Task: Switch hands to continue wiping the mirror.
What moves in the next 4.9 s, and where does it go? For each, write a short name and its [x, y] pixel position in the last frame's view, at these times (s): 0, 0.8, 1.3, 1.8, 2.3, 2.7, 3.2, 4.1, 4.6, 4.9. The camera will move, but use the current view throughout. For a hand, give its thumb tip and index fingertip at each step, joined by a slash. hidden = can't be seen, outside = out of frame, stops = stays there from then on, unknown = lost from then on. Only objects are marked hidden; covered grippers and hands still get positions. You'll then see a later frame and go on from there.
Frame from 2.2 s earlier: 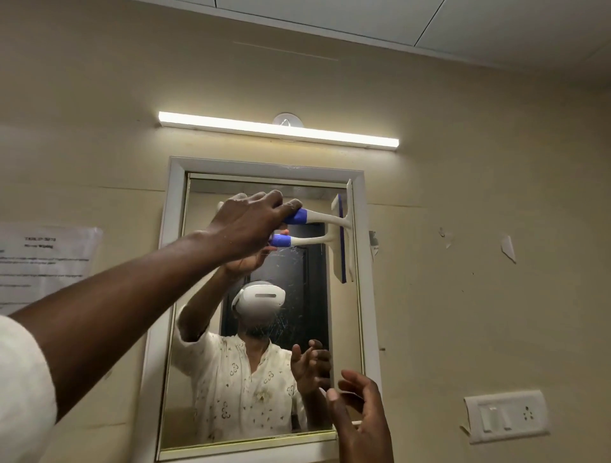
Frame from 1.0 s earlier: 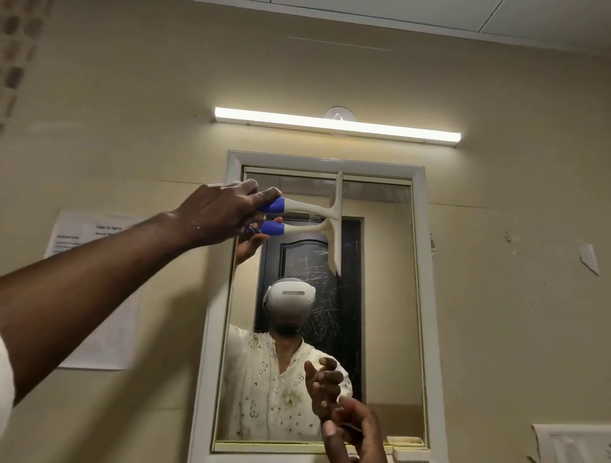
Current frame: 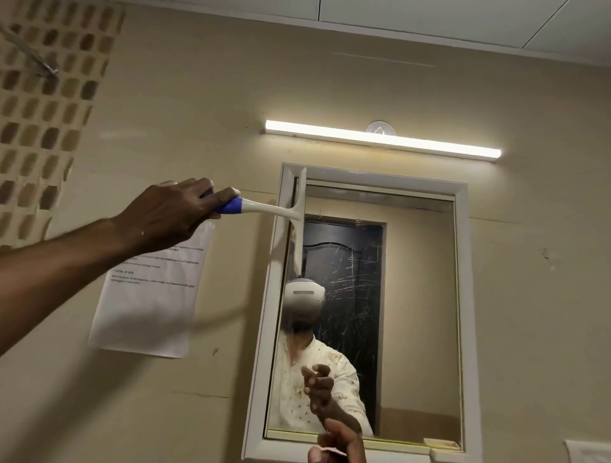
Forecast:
white squeegee with blue handle: [245, 205] [424, 265] [394, 268] [365, 272] [271, 271] [227, 269] [300, 281] [408, 330] [390, 334] [345, 345]
left hand: [204, 213]/[230, 188] [388, 277]/[414, 246] unknown

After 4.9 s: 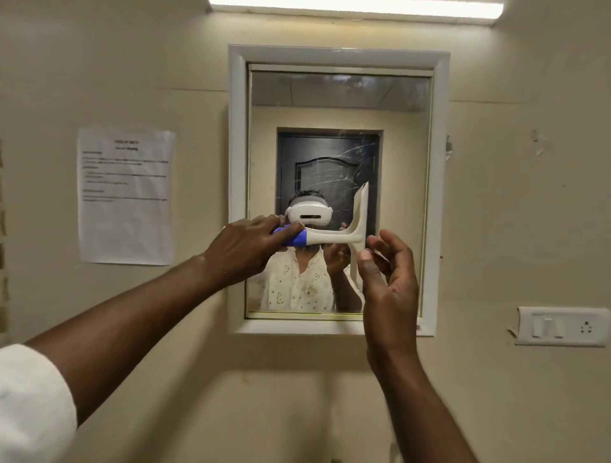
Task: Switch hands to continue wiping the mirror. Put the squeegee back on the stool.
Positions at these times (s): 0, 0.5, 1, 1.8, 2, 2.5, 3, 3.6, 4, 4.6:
white squeegee with blue handle: [310, 237] [179, 257] [281, 257] [375, 269] [361, 267] [286, 269] [194, 272] [189, 282] [234, 303] [244, 287]
left hand: [276, 248]/[298, 220] [140, 261]/[161, 242] [242, 272]/[265, 240] [332, 279]/[360, 251] [320, 282]/[346, 253] [252, 278]/[275, 249] [164, 278]/[179, 258] [157, 298]/[174, 268] [227, 342]/[215, 300] [246, 344]/[224, 288]
right hand: [362, 252]/[379, 226] [260, 270]/[272, 245] [298, 280]/[318, 254] [377, 293]/[391, 272] [384, 292]/[400, 273] [358, 303]/[373, 285] [311, 313]/[327, 292] [275, 331]/[288, 303] [239, 350]/[240, 333] [234, 319]/[230, 307]

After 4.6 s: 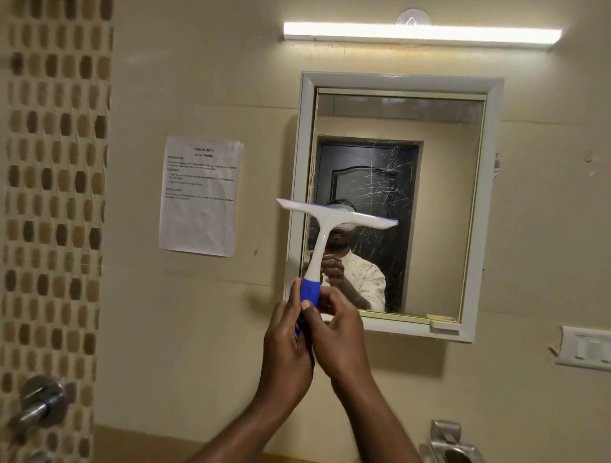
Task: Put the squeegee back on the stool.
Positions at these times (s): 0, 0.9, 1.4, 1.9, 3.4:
white squeegee with blue handle: [312, 277] [227, 286] [168, 389] outside outside
left hand: [310, 325]/[298, 276] [230, 346]/[216, 300] [160, 443]/[160, 419] outside outside
right hand: [304, 302]/[301, 292] [223, 312]/[222, 301] [158, 416]/[160, 419] outside outside

